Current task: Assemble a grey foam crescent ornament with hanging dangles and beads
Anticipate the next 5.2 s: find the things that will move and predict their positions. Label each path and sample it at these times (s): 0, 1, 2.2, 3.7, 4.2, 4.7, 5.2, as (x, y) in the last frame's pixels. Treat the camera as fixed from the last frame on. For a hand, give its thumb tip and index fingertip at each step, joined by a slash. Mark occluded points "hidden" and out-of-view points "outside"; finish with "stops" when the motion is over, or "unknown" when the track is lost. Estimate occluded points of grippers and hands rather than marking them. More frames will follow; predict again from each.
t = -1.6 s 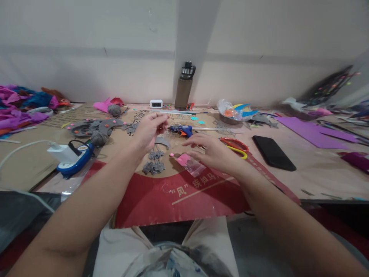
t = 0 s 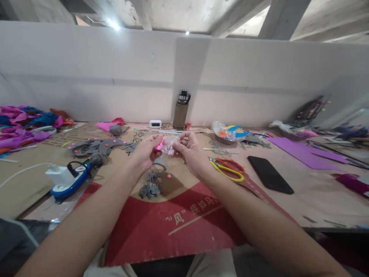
small clear zip bag of pink clay: (166, 146) (175, 148) (167, 148) (174, 149) stops
left hand: (164, 135)/(164, 137) (172, 141)/(168, 145) (179, 155)/(179, 159) (172, 145)/(175, 150) (172, 143)/(176, 148) (171, 142)/(177, 146) (172, 142)/(176, 149)
right hand: (173, 142)/(181, 138) (180, 145)/(186, 142) (181, 153)/(174, 158) (177, 151)/(172, 149) (179, 151)/(170, 148) (174, 152)/(168, 149) (175, 154)/(171, 153)

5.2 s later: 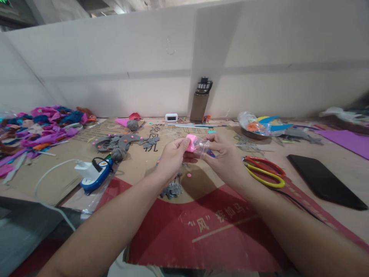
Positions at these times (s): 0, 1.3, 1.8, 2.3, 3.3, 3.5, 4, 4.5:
small clear zip bag of pink clay: (197, 145) (199, 143) (198, 142) (221, 187) hidden hidden hidden hidden
left hand: (193, 137)/(197, 146) (196, 137)/(193, 140) (190, 137)/(189, 141) (208, 173)/(212, 173) (158, 119)/(184, 118) (158, 121)/(185, 117) (159, 119)/(187, 117) (159, 118)/(187, 117)
right hand: (197, 151)/(193, 150) (203, 145)/(201, 148) (223, 125)/(222, 129) (223, 124)/(219, 129) (170, 178)/(171, 146) (172, 180)/(168, 148) (170, 180)/(169, 144) (171, 179)/(169, 145)

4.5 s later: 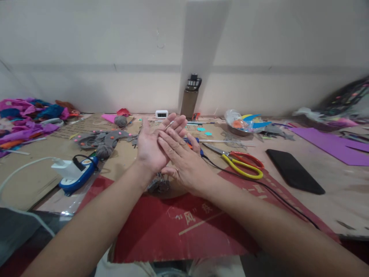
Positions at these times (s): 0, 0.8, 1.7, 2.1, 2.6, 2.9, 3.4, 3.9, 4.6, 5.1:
small clear zip bag of pink clay: hidden hidden (204, 183) (204, 183) (204, 183) (204, 183) (204, 183) (204, 183) (201, 178) (180, 149)
left hand: (146, 113)/(175, 113) (146, 113)/(171, 110) (167, 128)/(171, 133) (174, 134)/(176, 138) (182, 138)/(185, 149) (188, 144)/(187, 149) (187, 144)/(189, 152) (188, 149)/(189, 153) (190, 146)/(191, 151) (179, 128)/(178, 138)
right hand: (158, 175)/(156, 141) (157, 180)/(153, 146) (195, 133)/(193, 145) (181, 167)/(178, 168) (187, 147)/(188, 150) (185, 151)/(186, 154) (186, 153)/(186, 155) (189, 152)/(188, 154) (213, 184)/(202, 176) (184, 138)/(186, 144)

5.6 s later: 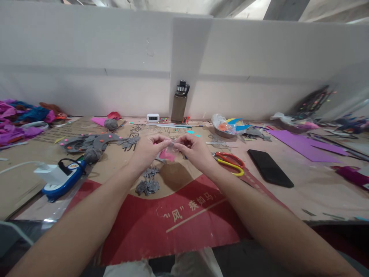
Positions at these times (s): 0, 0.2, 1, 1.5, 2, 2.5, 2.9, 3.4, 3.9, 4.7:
right hand: (175, 144)/(176, 145) (176, 145)/(179, 148) (178, 146)/(181, 149) (178, 145)/(180, 149) (179, 144)/(180, 146) (179, 142)/(181, 145) (183, 137)/(181, 144) (179, 146)/(181, 148) stops

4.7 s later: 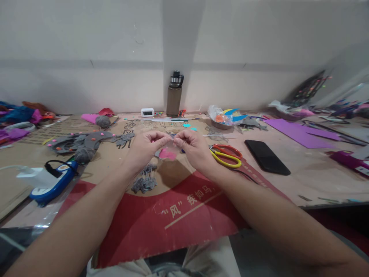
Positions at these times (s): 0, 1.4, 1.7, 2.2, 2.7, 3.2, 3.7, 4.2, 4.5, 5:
small clear zip bag of pink clay: (169, 150) (169, 148) (166, 142) (165, 145) (167, 141) (172, 147) stops
left hand: (172, 138)/(171, 140) (171, 138)/(171, 141) (165, 133)/(164, 137) (166, 134)/(161, 139) (164, 131)/(161, 137) (168, 131)/(167, 136) (171, 135)/(169, 139) stops
right hand: (175, 139)/(176, 144) (174, 138)/(177, 144) (174, 137)/(171, 137) (171, 139)/(175, 142) (174, 136)/(174, 140) (174, 139)/(179, 144) (174, 137)/(177, 142) stops

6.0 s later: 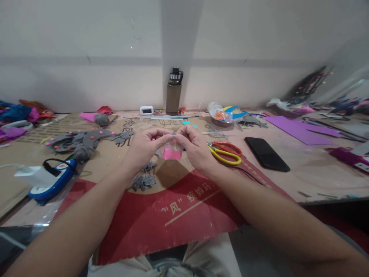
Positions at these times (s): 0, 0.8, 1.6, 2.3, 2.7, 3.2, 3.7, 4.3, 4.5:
left hand: (172, 136)/(172, 137) (170, 131)/(168, 135) (165, 129)/(165, 132) (170, 134)/(167, 136) (169, 133)/(168, 136) (171, 136)/(171, 137) (169, 133)/(171, 136) (167, 132)/(164, 136) (166, 131)/(164, 136)
right hand: (175, 134)/(179, 139) (176, 133)/(180, 138) (175, 132)/(175, 133) (172, 137)/(174, 137) (174, 135)/(175, 136) (175, 134)/(177, 138) (171, 137)/(173, 135) (172, 135)/(176, 136) (176, 133)/(181, 138)

